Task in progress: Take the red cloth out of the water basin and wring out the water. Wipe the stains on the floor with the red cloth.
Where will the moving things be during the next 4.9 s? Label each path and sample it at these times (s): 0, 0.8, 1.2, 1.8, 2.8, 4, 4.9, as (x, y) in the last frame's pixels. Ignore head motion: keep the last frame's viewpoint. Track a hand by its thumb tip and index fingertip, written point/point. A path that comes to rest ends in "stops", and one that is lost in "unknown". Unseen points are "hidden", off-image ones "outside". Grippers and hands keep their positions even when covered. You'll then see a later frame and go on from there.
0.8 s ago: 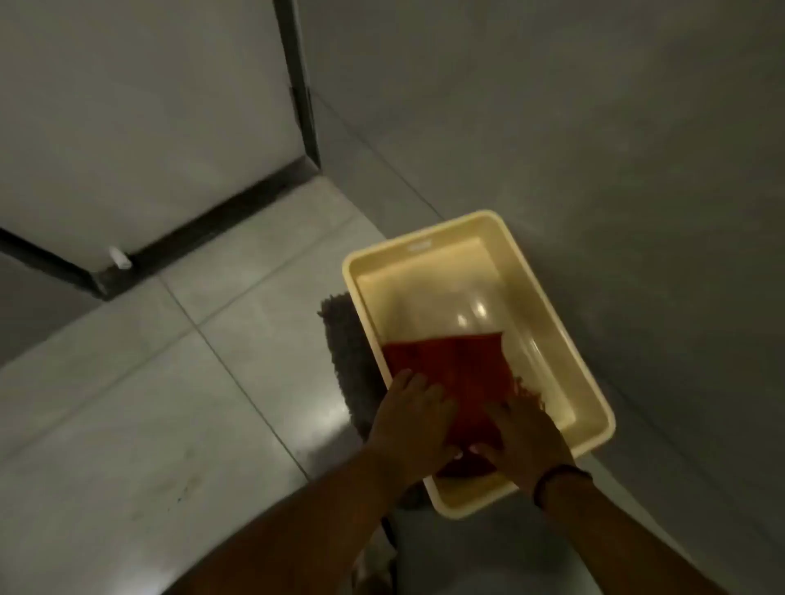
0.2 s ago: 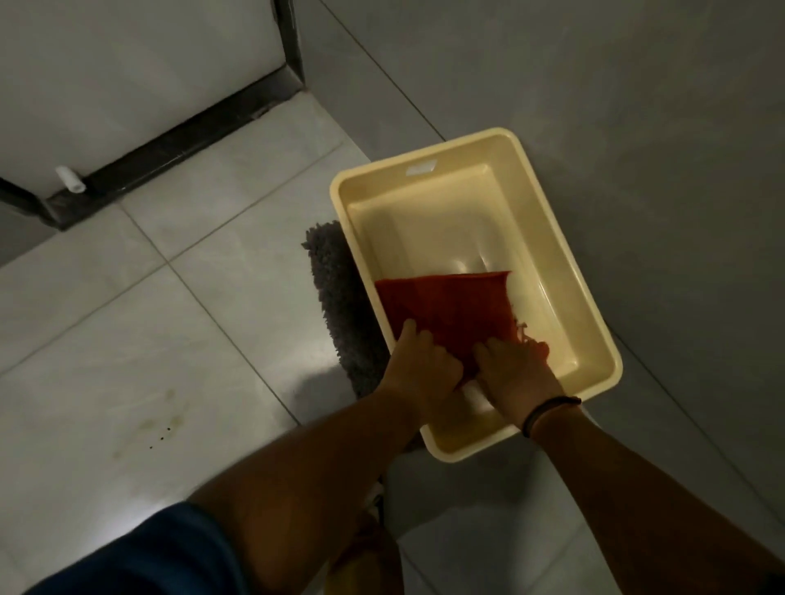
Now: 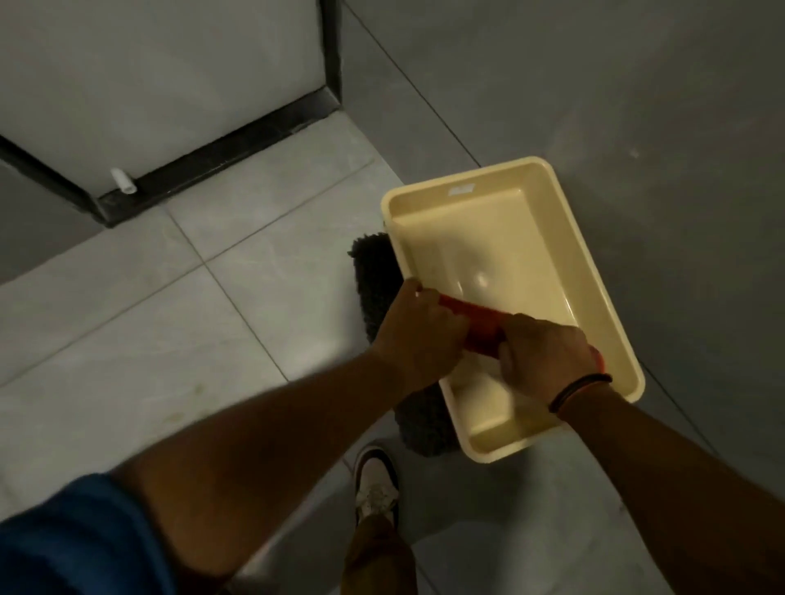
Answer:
red cloth: (485, 329) (180, 375) (207, 390) (189, 428) (213, 424) (197, 429) (189, 433)
left hand: (457, 345)/(447, 347) (163, 405)/(162, 399) (152, 488)/(99, 441) (154, 490)/(95, 447) (154, 493)/(96, 453) (143, 512)/(95, 459) (145, 513)/(99, 456)
right hand: (495, 337)/(502, 336) (194, 394)/(198, 385) (191, 418)/(187, 390) (185, 463)/(163, 446) (210, 460)/(191, 441) (204, 457)/(183, 436) (192, 465)/(171, 442)

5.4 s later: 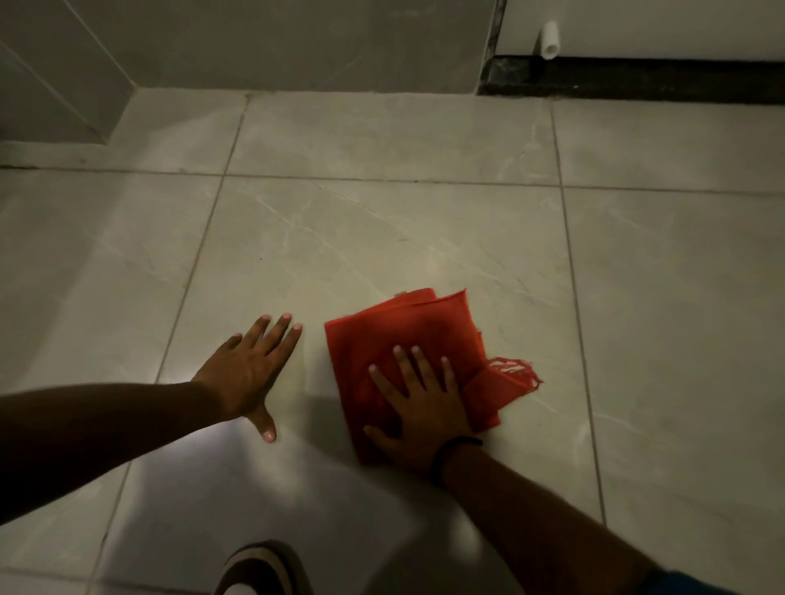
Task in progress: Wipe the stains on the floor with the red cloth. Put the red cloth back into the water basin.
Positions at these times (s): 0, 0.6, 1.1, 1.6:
red cloth: (413, 374) (412, 344) outside hidden
left hand: (283, 439)/(292, 319) (391, 421)/(393, 392) outside/(737, 132) unknown
right hand: (369, 425)/(375, 365) (449, 391)/(447, 363) outside unknown

